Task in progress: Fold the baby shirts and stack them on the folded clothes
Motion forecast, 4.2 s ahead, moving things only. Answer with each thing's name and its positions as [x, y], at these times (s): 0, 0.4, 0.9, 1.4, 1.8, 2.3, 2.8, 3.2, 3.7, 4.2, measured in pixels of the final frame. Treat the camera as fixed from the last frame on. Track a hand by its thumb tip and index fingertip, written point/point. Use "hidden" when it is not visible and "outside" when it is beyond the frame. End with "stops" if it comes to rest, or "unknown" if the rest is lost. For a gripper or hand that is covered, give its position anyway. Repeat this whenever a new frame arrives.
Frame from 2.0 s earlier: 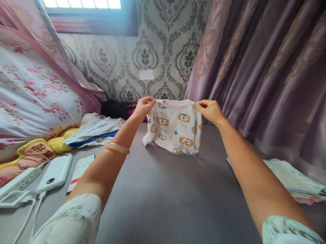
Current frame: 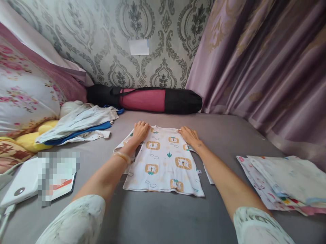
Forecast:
white baby shirt with lion print: [166, 157] [165, 154] [165, 153] [164, 153] [161, 150] stops
left hand: [150, 127]/[149, 129] [151, 127]/[150, 128] [154, 125]/[153, 125] [160, 127]/[158, 123] [182, 137]/[185, 135] [185, 138]/[186, 134] [186, 140]/[185, 135] [184, 140]/[186, 136] [189, 142]/[187, 135] [189, 142]/[187, 135]
right hand: [179, 132]/[180, 133] [177, 129]/[178, 128] [174, 127]/[174, 127] [196, 132]/[196, 135] [206, 160]/[211, 158] [224, 141]/[217, 139] [231, 147]/[224, 143] [222, 141]/[222, 140] [226, 136]/[227, 136] [203, 133]/[199, 133]

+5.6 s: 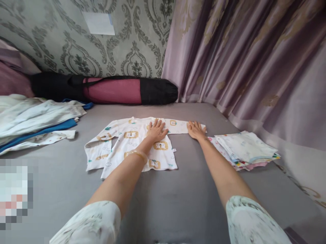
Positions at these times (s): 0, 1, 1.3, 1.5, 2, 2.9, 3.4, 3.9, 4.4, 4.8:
white baby shirt with lion print: [141, 142] [142, 143] [142, 143] [143, 143] [144, 141] [148, 142] stops
left hand: [167, 130]/[165, 123] [116, 134]/[118, 131] [95, 140]/[94, 134] [95, 142]/[90, 136] [95, 143]/[89, 139] [85, 149]/[84, 149] [73, 160]/[80, 154] [67, 145]/[56, 155] [49, 128]/[49, 127] [60, 130]/[60, 128]
right hand: [190, 125]/[190, 122] [152, 125]/[154, 120] [148, 124]/[152, 118] [148, 124]/[152, 118] [120, 126]/[125, 121] stops

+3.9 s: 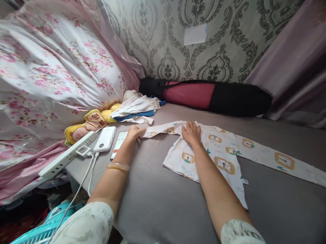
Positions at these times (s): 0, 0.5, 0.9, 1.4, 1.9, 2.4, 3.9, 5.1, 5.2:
left hand: [148, 129]/[142, 133] [143, 114]/[143, 114] [146, 117]/[146, 116] [162, 124]/[160, 126] [179, 134]/[174, 135] [179, 133]/[176, 134] [178, 137]/[177, 138] unknown
right hand: [184, 127]/[187, 123] [184, 126]/[187, 123] [183, 127]/[186, 123] [183, 126]/[185, 123] [235, 145]/[229, 141] [237, 155]/[234, 152] [234, 153]/[236, 154] [242, 189]/[240, 185] [244, 189]/[240, 185]

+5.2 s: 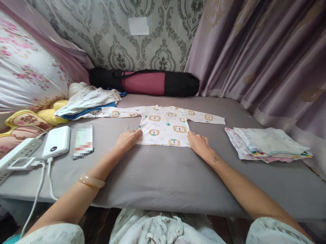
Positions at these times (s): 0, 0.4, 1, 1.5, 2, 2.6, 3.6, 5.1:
right hand: [190, 137]/[189, 137] [164, 132]/[163, 125] [178, 133]/[181, 128] [168, 112]/[171, 109] [167, 111]/[171, 108] [151, 113]/[153, 108] [169, 129]/[170, 122] [208, 110]/[209, 109]

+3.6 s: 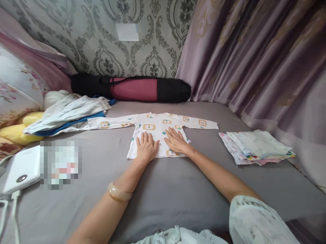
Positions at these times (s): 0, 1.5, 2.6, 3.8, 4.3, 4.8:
left hand: [157, 141]/[150, 134] [164, 129]/[161, 132] [182, 125]/[181, 119] [181, 122]/[178, 114] [154, 112]/[154, 115] [157, 119]/[158, 115]
right hand: [165, 138]/[165, 130] [202, 116]/[202, 114] [219, 109]/[217, 112] [190, 99]/[190, 101] [165, 112]/[161, 116] [194, 105]/[186, 108]

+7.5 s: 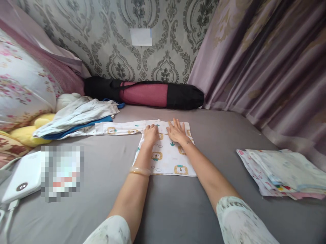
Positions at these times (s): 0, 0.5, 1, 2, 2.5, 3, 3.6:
left hand: [156, 132]/[159, 130] [143, 123]/[145, 121] [140, 125]/[142, 121] [118, 128]/[111, 126] unknown
right hand: [167, 127]/[169, 122] [159, 130]/[160, 124] [146, 129]/[149, 125] [152, 126]/[152, 121] [152, 126]/[152, 121] [151, 125]/[152, 121] [140, 131]/[143, 122]

